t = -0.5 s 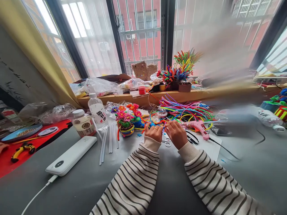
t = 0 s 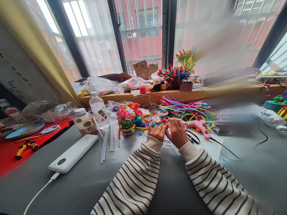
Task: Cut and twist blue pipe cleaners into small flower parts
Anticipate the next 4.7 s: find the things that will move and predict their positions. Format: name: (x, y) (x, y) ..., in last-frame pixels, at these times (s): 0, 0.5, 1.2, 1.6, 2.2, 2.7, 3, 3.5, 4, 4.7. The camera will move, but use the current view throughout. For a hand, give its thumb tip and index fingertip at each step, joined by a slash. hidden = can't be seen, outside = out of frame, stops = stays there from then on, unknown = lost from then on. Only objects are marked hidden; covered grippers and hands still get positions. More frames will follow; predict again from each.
blue pipe cleaner bundle: (165, 123) (166, 122) (166, 124) (166, 125) (167, 125) (167, 126) (168, 125) (168, 125) (171, 125) (168, 128)
left hand: (165, 129)/(166, 128) (162, 127)/(163, 125) (163, 127)/(165, 124) (164, 127)/(166, 125) (166, 129)/(165, 127) (165, 128)/(165, 126) (165, 128)/(165, 126) (166, 128)/(166, 126) (169, 130)/(169, 132) (168, 130)/(170, 133)

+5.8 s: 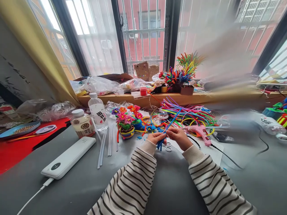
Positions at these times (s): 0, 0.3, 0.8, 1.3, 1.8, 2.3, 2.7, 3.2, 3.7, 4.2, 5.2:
blue pipe cleaner bundle: (165, 131) (166, 133) (166, 129) (166, 131) (169, 134) (169, 134) (170, 128) (162, 125) (152, 127) (166, 135) (160, 134)
left hand: (166, 135)/(167, 137) (166, 137)/(167, 142) (170, 138)/(166, 134) (169, 134)/(168, 135) (170, 136)/(170, 139) (169, 137)/(171, 139) (168, 136)/(166, 134) (152, 124)/(150, 123) (154, 124)/(155, 126) (170, 135)/(169, 137) (159, 128)/(161, 128)
right hand: (167, 132)/(167, 135) (167, 133)/(166, 136) (167, 130)/(167, 131) (168, 130)/(168, 131) (171, 131)/(169, 133) (171, 132)/(170, 132) (172, 129)/(171, 130) (176, 126)/(174, 126) (175, 127)/(172, 133) (169, 130)/(169, 132) (168, 133)/(168, 134)

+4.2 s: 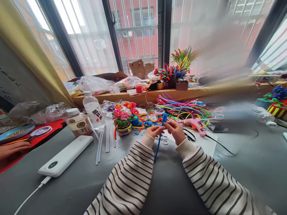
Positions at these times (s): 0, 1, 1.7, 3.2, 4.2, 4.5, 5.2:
blue pipe cleaner bundle: (162, 128) (156, 129) (154, 128) (158, 131) (162, 133) stops
left hand: (166, 128)/(165, 131) (155, 122)/(157, 123) (156, 123)/(156, 124) (161, 127)/(159, 127) (166, 131)/(165, 131) (165, 130)/(165, 131) (167, 132)/(168, 133)
right hand: (165, 124)/(164, 125) (163, 126)/(164, 127) (159, 132)/(157, 134) (159, 133)/(159, 134) (164, 126)/(164, 122) (163, 126)/(162, 128) (164, 126)/(163, 126)

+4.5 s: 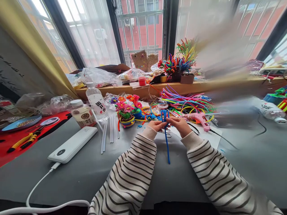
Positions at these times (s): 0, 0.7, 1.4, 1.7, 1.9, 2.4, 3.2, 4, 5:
blue pipe cleaner bundle: (165, 126) (166, 126) (167, 128) (165, 127) (164, 116) (156, 117) (156, 117) (158, 118) (155, 116)
left hand: (168, 123)/(168, 124) (170, 125)/(171, 126) (172, 130)/(172, 132) (169, 127)/(169, 129) (162, 119)/(161, 116) (161, 113)/(167, 116) (161, 114)/(167, 118) (163, 116)/(170, 121) (161, 114)/(164, 119)
right hand: (167, 119)/(165, 121) (167, 119)/(166, 119) (167, 118)/(166, 122) (169, 117)/(169, 120) (174, 114)/(174, 114) (163, 122)/(162, 122) (159, 129)/(158, 131) (161, 132)/(159, 134) (161, 130)/(159, 130)

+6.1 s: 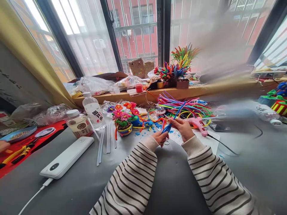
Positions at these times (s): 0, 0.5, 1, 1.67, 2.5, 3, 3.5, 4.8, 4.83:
blue pipe cleaner bundle: (171, 122) (170, 125) (170, 126) (171, 122) (167, 126) (168, 125) (169, 124) (166, 121) (166, 121)
left hand: (169, 130)/(168, 138) (166, 128)/(167, 132) (165, 132)/(165, 132) (163, 130)/(163, 130) (167, 132)/(165, 138) (160, 128)/(158, 127) (158, 127)/(157, 126) (154, 125)/(152, 124) (154, 125)/(152, 124)
right hand: (170, 120)/(168, 121) (167, 124)/(168, 128) (167, 125)/(166, 127) (170, 121)/(168, 122) (165, 127)/(164, 129) (167, 123)/(166, 124) (168, 122)/(168, 123) (182, 113)/(182, 114) (182, 113)/(182, 114)

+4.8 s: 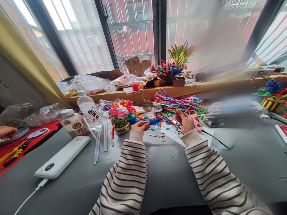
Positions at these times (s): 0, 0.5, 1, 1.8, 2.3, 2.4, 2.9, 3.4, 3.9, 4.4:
blue pipe cleaner bundle: (162, 118) (161, 119) (153, 110) (150, 109) (152, 107) (152, 106) (154, 104) (151, 101) (159, 104) (163, 109)
large black-handled scissors: (177, 126) (177, 126) (177, 126) (176, 125) (178, 123) (175, 122) (177, 117) (168, 128) (167, 131) (165, 130)
left hand: (150, 123)/(148, 122) (149, 122)/(147, 122) (142, 118)/(140, 118) (139, 117)/(138, 118) (141, 116)/(139, 116) (141, 114)/(140, 115) (142, 112)/(141, 113) (140, 111)/(138, 112) (147, 112)/(144, 113) (152, 115)/(149, 116)
right hand: (178, 110)/(178, 112) (182, 109)/(181, 111) (177, 117)/(179, 115) (178, 130)/(181, 130) (180, 124)/(180, 128) (180, 125)/(178, 128) (177, 129)/(175, 126) (174, 138)/(169, 137) (171, 141)/(168, 140) (170, 140)/(165, 139)

